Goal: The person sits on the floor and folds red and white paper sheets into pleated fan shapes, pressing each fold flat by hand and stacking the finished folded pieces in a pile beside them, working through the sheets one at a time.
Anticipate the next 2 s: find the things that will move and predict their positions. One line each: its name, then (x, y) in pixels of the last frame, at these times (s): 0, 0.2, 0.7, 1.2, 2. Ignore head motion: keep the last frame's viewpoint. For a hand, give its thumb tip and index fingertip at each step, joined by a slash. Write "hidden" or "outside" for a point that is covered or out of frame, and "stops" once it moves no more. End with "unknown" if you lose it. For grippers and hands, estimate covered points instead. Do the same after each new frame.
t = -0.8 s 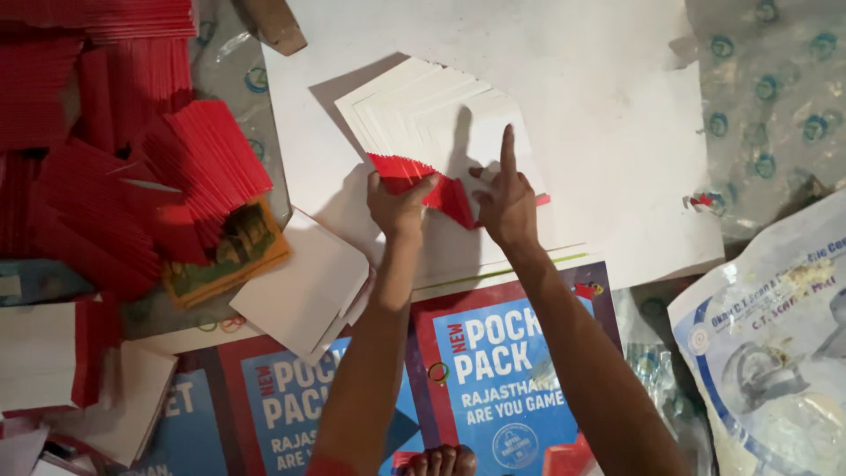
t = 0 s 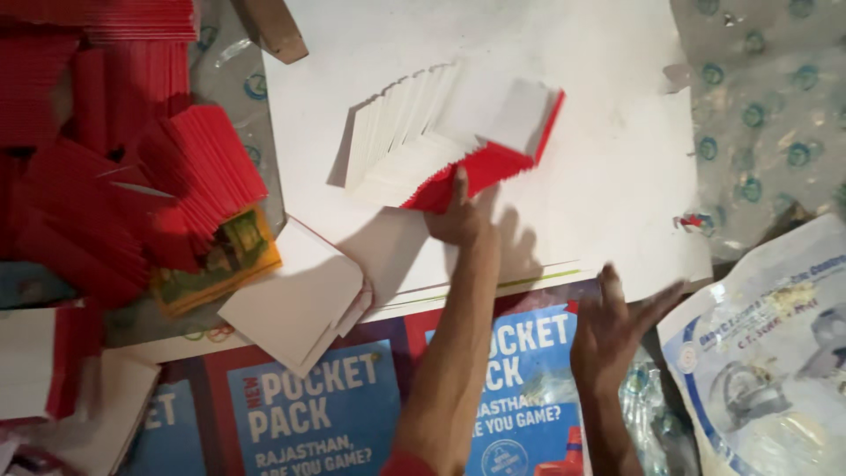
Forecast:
left hand: (462, 164)/(442, 166) (519, 181)/(500, 172) (455, 367)/(450, 354) (455, 423)/(455, 411) (471, 436)/(470, 418)
right hand: (587, 303)/(672, 282) (599, 367)/(651, 316) outside/(644, 386) outside outside

